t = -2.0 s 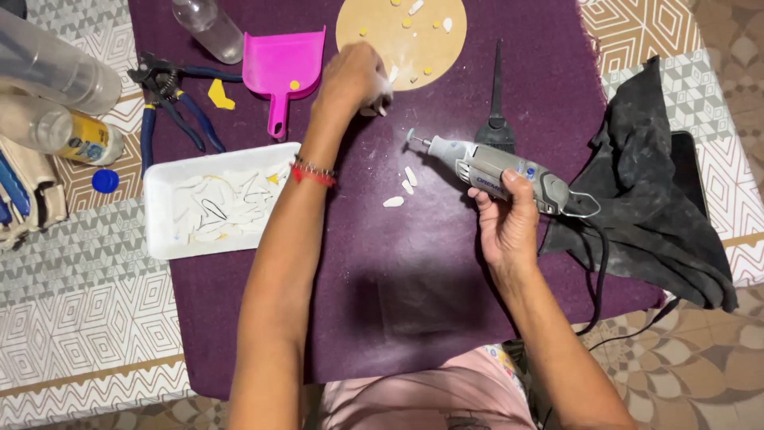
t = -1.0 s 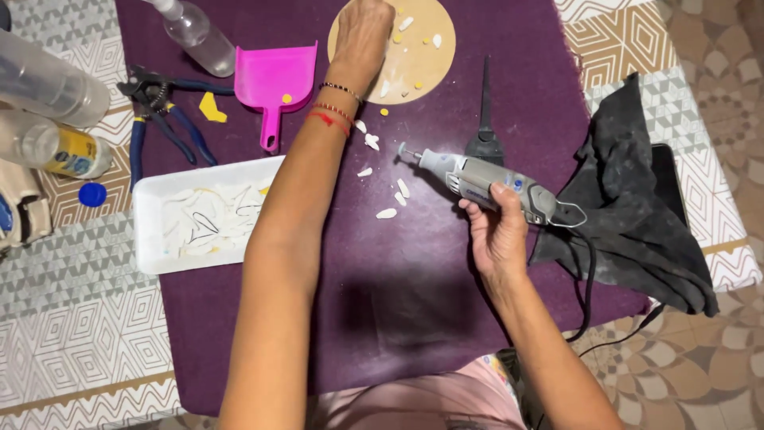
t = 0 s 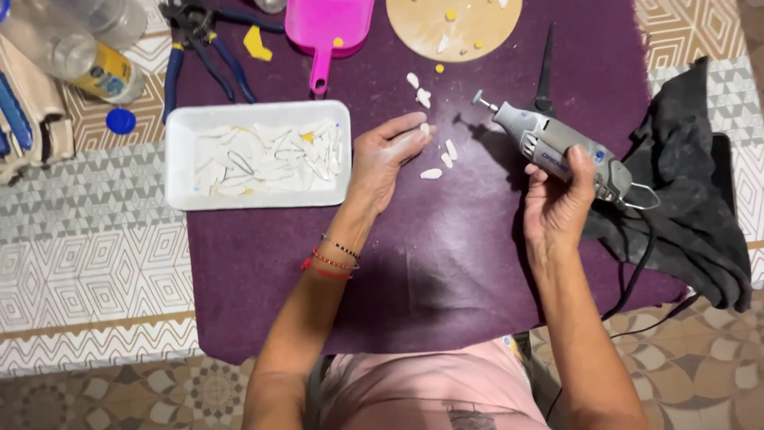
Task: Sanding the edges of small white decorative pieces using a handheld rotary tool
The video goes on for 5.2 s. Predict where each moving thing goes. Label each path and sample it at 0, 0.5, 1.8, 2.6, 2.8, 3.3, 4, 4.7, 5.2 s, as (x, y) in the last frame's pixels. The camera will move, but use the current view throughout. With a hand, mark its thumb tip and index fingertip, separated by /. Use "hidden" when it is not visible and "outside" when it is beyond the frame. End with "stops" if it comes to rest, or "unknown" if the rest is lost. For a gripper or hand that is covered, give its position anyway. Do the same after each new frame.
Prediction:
gray handheld rotary tool: (563, 149) (541, 145) (530, 144) stops
left hand: (425, 137)/(421, 114) (422, 130)/(415, 116) (424, 137)/(421, 124) (422, 132)/(417, 122) (421, 131)/(416, 121) (419, 129)/(414, 118) (416, 127)/(410, 117) stops
right hand: (576, 143)/(571, 148) (547, 142)/(544, 145) (527, 148)/(524, 148) stops

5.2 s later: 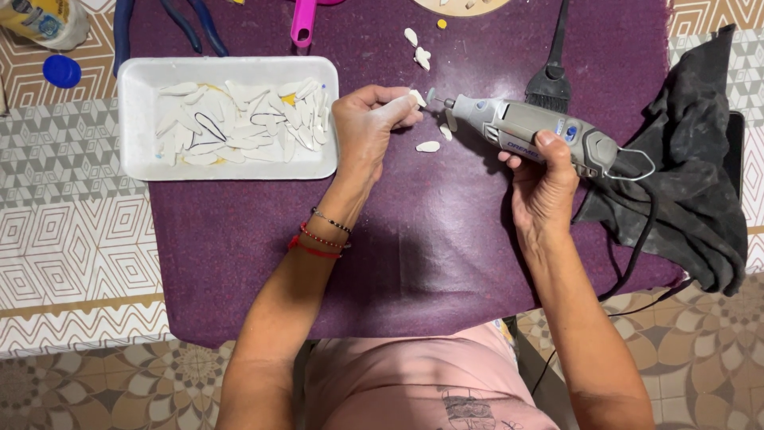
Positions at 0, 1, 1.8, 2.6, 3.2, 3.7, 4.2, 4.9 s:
left hand: (415, 100)/(411, 89) (414, 100)/(409, 88) (418, 91)/(412, 79) (430, 106)/(418, 96) (430, 109)/(424, 99) (430, 111)/(427, 99) (429, 109)/(427, 97) (431, 108)/(427, 92)
right hand: (540, 132)/(536, 134) (539, 131)/(537, 131) (554, 134)/(554, 131) (526, 131)/(532, 131) (524, 135)/(534, 135) (531, 128)/(530, 136) stops

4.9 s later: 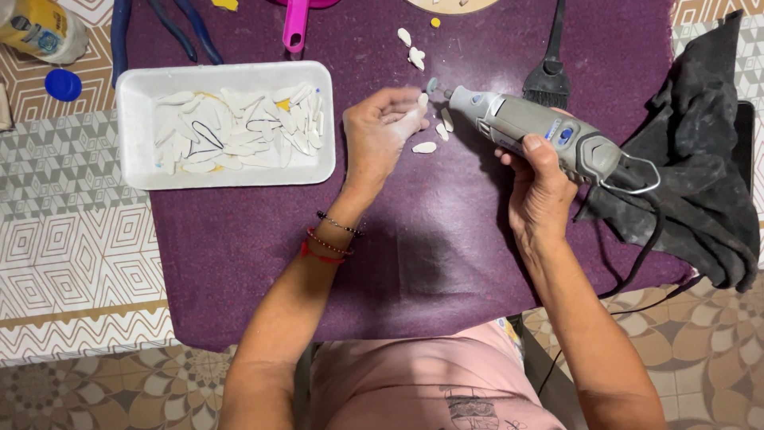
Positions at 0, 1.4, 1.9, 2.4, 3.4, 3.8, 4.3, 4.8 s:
small white petal-shaped piece: (423, 102) (418, 104) (418, 104) (416, 105) (417, 103) (417, 103) (415, 95) (408, 92)
left hand: (425, 108)/(421, 92) (423, 113)/(412, 102) (421, 113)/(412, 103) (421, 111)/(412, 103) (420, 112)/(411, 105) (420, 111)/(412, 103) (422, 104)/(412, 96) (411, 97)/(401, 82)
right hand: (530, 124)/(528, 133) (525, 125)/(525, 134) (526, 125)/(525, 135) (528, 125)/(527, 135) (529, 122)/(528, 132) (530, 129)/(525, 137) (545, 120)/(539, 133) (538, 128)/(536, 132)

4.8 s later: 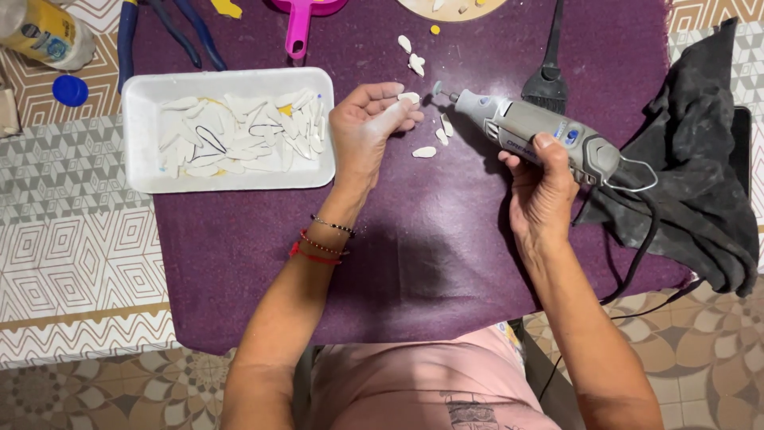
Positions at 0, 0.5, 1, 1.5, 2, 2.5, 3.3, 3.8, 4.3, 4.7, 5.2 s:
left hand: (411, 103)/(402, 88) (412, 101)/(407, 83) (420, 110)/(413, 108) (420, 113)/(394, 89) (418, 113)/(396, 89) (418, 112)/(397, 90) (415, 113)/(397, 91) (418, 113)/(397, 91) (415, 115)/(398, 92) (429, 108)/(412, 86) (418, 110)/(413, 90)
right hand: (537, 133)/(535, 137) (542, 143)/(558, 121) (527, 154)/(558, 126) (522, 155)/(555, 126) (518, 157)/(552, 128) (524, 154)/(552, 130) (528, 153)/(548, 125) (526, 156)/(549, 127) (525, 154)/(548, 124) (546, 142)/(547, 139) (548, 137)/(543, 141)

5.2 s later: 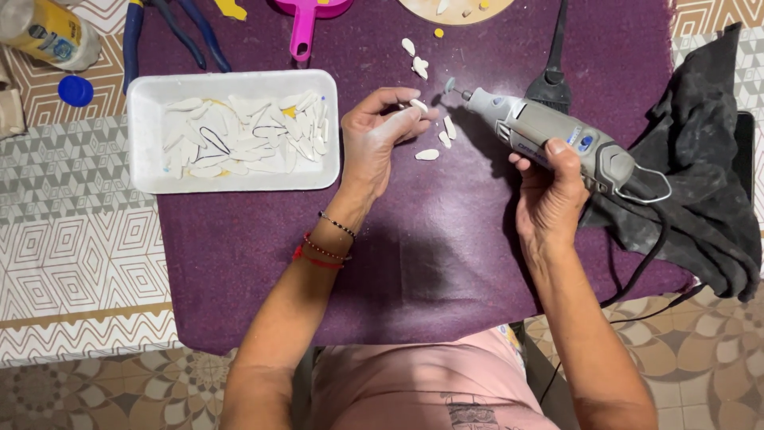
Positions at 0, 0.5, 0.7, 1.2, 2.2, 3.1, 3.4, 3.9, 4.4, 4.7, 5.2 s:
gray handheld rotary tool: (554, 134) (547, 138) (542, 138) (542, 139) (538, 140) (539, 140) (535, 140) (543, 138) (540, 137) (538, 138) (545, 136)
left hand: (422, 112)/(417, 92) (423, 113)/(400, 94) (422, 114)/(395, 98) (425, 114)/(397, 98) stops
right hand: (552, 140)/(546, 144) (541, 139)/(535, 146) (535, 140)/(531, 147) (536, 149)/(545, 126) (530, 151)/(547, 124) (531, 150)/(549, 125) (527, 151)/(546, 125) (533, 149)/(551, 122) (532, 147)/(546, 124) (530, 149)/(548, 123) (536, 146)/(541, 134)

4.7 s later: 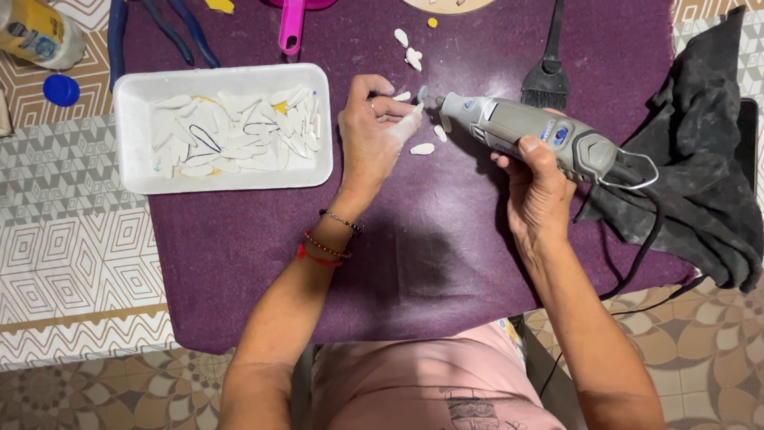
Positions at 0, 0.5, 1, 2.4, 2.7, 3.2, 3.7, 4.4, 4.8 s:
left hand: (418, 112)/(391, 96) (421, 109)/(394, 94) (418, 105)/(418, 83) (408, 106)/(384, 90) (407, 106)/(384, 89) (410, 106)/(384, 92) (412, 108)/(383, 92) (411, 106)/(384, 93) (413, 105)/(391, 95)
right hand: (526, 142)/(545, 114) (532, 138)/(538, 126) (546, 129)/(543, 135) (525, 150)/(551, 119) (526, 150)/(551, 120) (526, 150)/(555, 122) (519, 154)/(544, 119) (533, 124)/(535, 136) (535, 128)/(537, 135)

